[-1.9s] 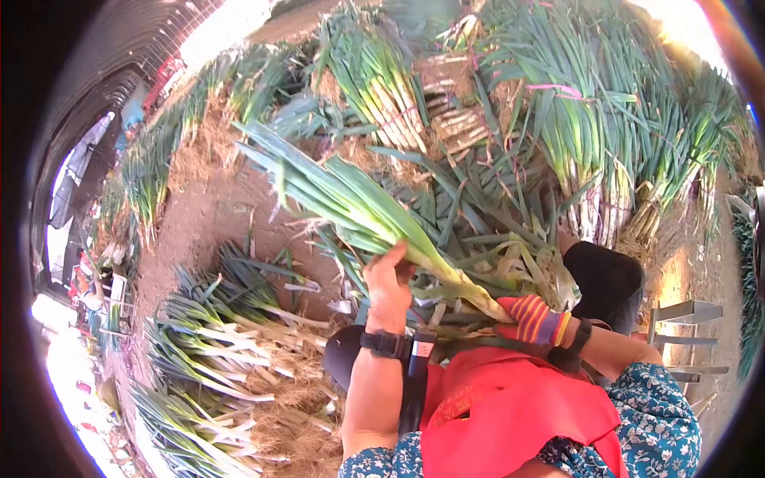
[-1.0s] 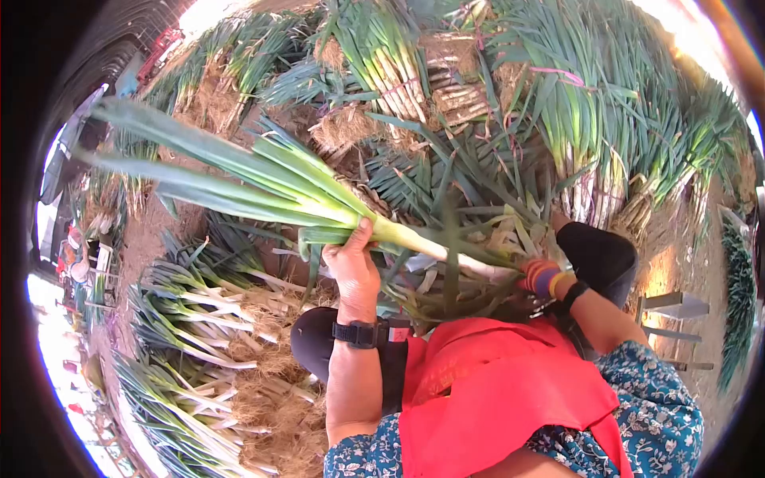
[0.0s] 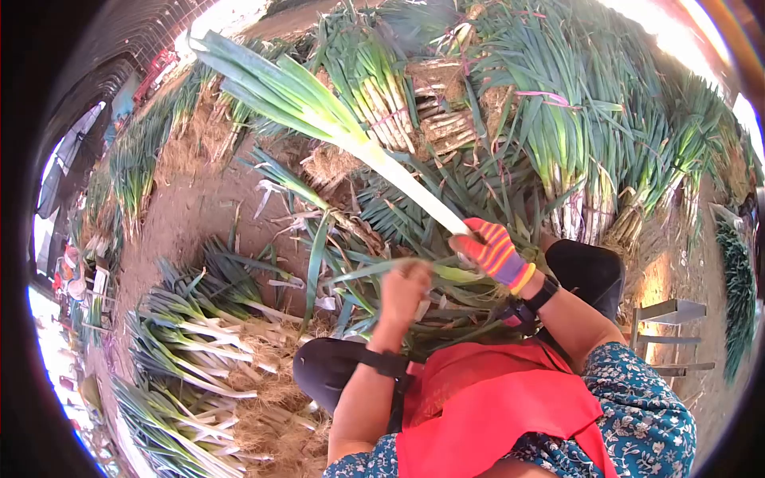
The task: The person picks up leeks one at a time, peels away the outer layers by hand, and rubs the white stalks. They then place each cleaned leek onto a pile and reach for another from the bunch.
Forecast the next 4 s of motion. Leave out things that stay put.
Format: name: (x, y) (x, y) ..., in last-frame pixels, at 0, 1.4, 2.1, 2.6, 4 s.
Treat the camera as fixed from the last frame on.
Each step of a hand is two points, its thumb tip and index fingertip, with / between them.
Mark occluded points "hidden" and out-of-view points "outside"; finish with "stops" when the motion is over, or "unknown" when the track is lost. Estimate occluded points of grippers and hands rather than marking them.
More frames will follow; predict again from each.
leek with green leaves and white stalk: (365, 149) (322, 273) (343, 264) (342, 267) (327, 289)
left hand: (427, 270)/(428, 268) (284, 266)/(294, 253) (348, 258)/(357, 258) (334, 269)/(351, 257) (329, 270)/(331, 281)
right hand: (454, 246)/(453, 236) (509, 321)/(508, 313) (430, 308)/(439, 297) (452, 328)/(450, 339) (419, 338)/(408, 328)

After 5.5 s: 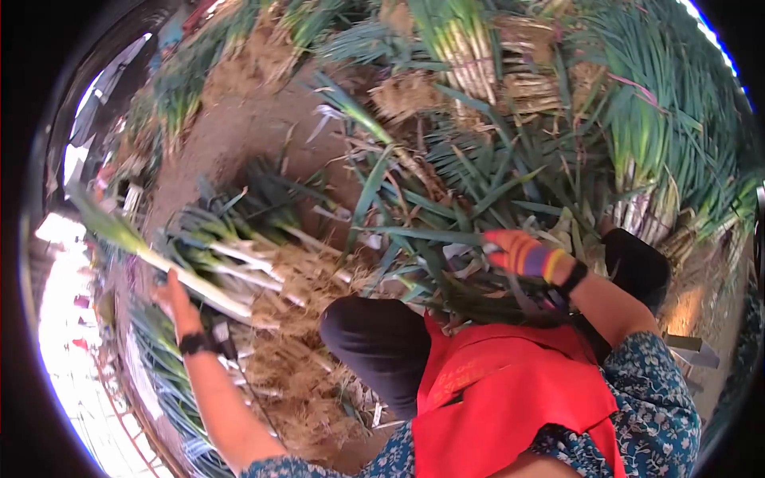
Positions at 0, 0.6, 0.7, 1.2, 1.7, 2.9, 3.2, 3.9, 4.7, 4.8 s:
leek with dirty brown outer skin: (385, 139) (392, 135) (387, 133) (435, 125) (486, 180) (517, 170) (494, 173) (430, 160) (507, 140) (511, 143)
left hand: (179, 262)/(174, 262) (401, 212)/(404, 211) (406, 205)/(409, 206) (424, 181)/(422, 178) (481, 163)/(479, 158) (515, 195)/(519, 183) (492, 183)/(498, 171) (441, 185)/(461, 190) (547, 161)/(547, 164) (548, 168)/(548, 171)
right hand: (493, 260)/(487, 240) (430, 189)/(436, 179) (425, 194)/(433, 188) (501, 212)/(497, 201) (568, 319)/(574, 287) (542, 142)/(540, 113) (542, 211)/(536, 189) (512, 298)/(513, 269) (583, 274)/(576, 258) (587, 275)/(579, 260)

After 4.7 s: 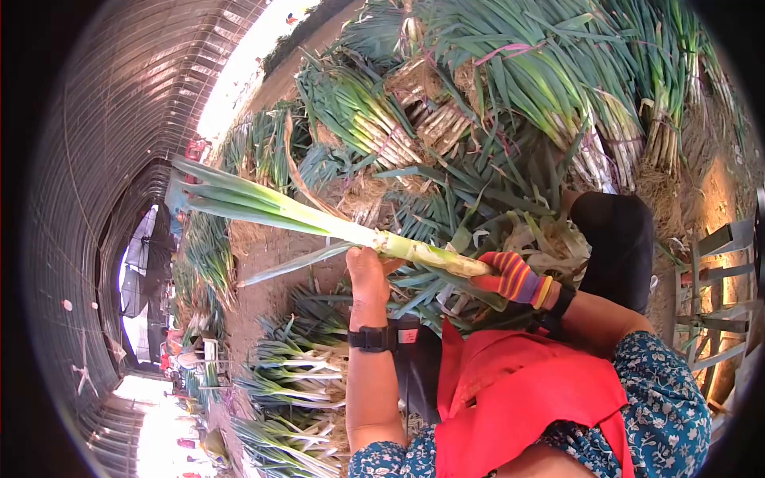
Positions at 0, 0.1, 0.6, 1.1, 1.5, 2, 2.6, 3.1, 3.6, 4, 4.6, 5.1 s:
leek with dirty brown outer skin: (359, 234) (363, 233) (408, 217) (384, 223) (334, 215) (299, 287) (324, 221) (316, 259) (316, 260) (325, 307) (348, 321) (360, 325)
left hand: (374, 237)/(384, 234) (383, 237)/(393, 234) (430, 225)/(445, 232) (529, 276)/(533, 268) (388, 274)/(384, 251) (338, 301)/(342, 292) (496, 323)/(494, 308) (328, 271)/(335, 270) (477, 327)/(480, 321) (321, 314)/(326, 298) (349, 315)/(359, 310) (359, 326)/(363, 315)
right hand: (473, 283)/(473, 271) (480, 282)/(480, 270) (520, 263)/(516, 260) (503, 270)/(501, 251) (476, 264)/(475, 238) (437, 303)/(434, 281) (418, 261)/(423, 258) (444, 295)/(446, 276) (413, 280)/(418, 271) (446, 292)/(442, 269) (405, 312)/(403, 301) (473, 242)/(482, 241)

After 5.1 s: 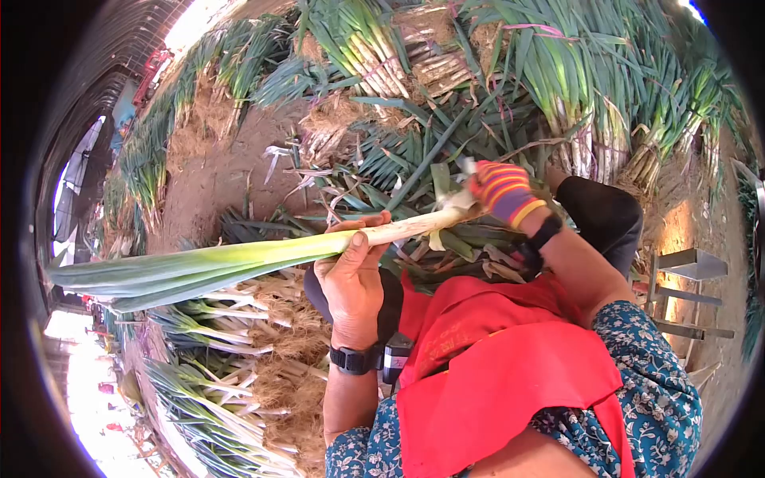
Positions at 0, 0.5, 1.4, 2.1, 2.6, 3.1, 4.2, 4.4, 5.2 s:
leek with dirty brown outer skin: (335, 243) (325, 217) (289, 243) (333, 240) (243, 276) (284, 258) (314, 351) (287, 282) (326, 258)
left hand: (355, 235)/(360, 222) (333, 215)/(341, 197) (264, 244)/(279, 228) (323, 233)/(341, 230) (203, 278)/(217, 272) (249, 254)/(266, 250) (159, 365)/(159, 358) (162, 307)/(173, 304) (306, 250)/(329, 252)
right hand: (477, 178)/(485, 180) (435, 228)/(435, 182) (483, 198)/(475, 163) (494, 226)/(494, 223) (522, 182)/(518, 171) (390, 254)/(385, 239) (547, 208)/(544, 198) (494, 189)/(494, 175) (426, 185)/(436, 165)

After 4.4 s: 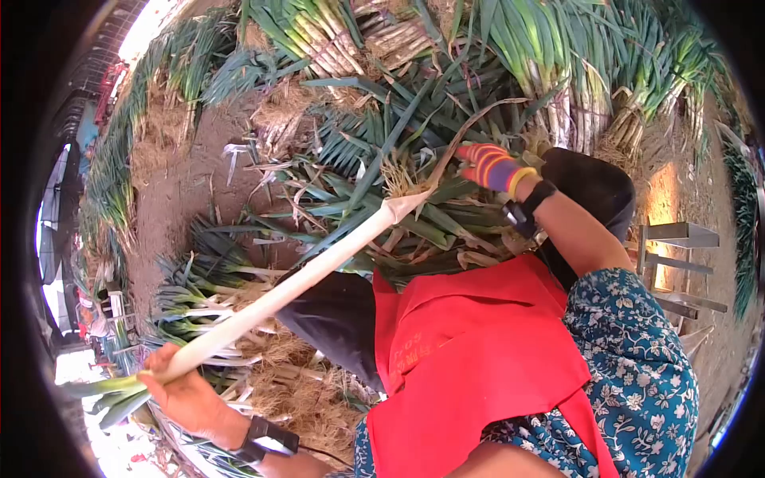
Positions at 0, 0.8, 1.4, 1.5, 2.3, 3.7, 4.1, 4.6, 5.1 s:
leek with dirty brown outer skin: (251, 317) (281, 296) (271, 302) (272, 301) (296, 231) (359, 208) (327, 228) (323, 263) (317, 266)
left hand: (140, 375)/(149, 368) (249, 312)/(277, 304) (270, 310)/(274, 299) (270, 313)/(275, 301) (321, 209)/(333, 217) (342, 202)/(363, 194) (342, 225)/(335, 213) (339, 257)/(334, 245) (362, 269)/(347, 251)
right hand: (466, 172)/(464, 155) (386, 181)/(395, 157) (370, 172)/(365, 139) (366, 172)/(360, 145) (401, 250)/(407, 233) (460, 268)/(461, 240) (465, 222)/(463, 186) (454, 222)/(453, 208) (440, 250)/(432, 227)

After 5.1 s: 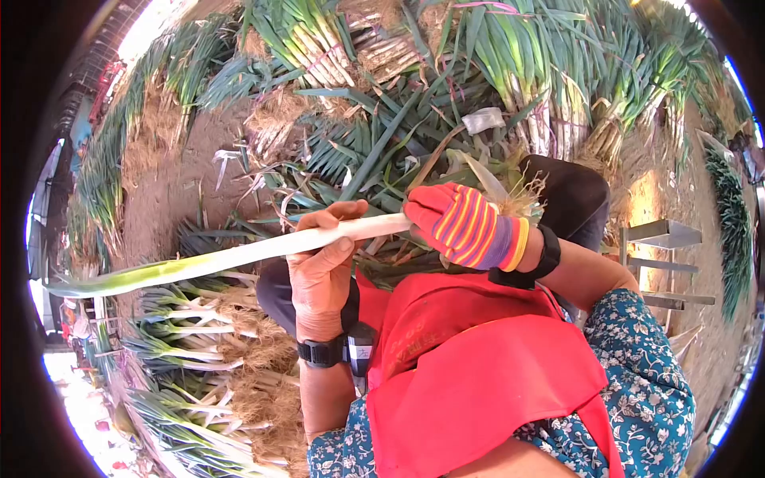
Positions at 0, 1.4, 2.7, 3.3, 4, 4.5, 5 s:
leek with dirty brown outer skin: (305, 240) (307, 249) (313, 215) (211, 276) hidden hidden hidden
left hand: (347, 240)/(334, 223) (292, 266)/(284, 254) (335, 204)/(336, 206) (218, 277)/(215, 266) (323, 163)/(328, 160) (417, 203)/(418, 203) (461, 219)/(464, 221)
right hand: (421, 233)/(414, 210) (512, 144)/(510, 131) (418, 247)/(417, 239) (456, 233)/(447, 217) (432, 188)/(429, 179) (520, 107)/(520, 103) (559, 118)/(560, 116)

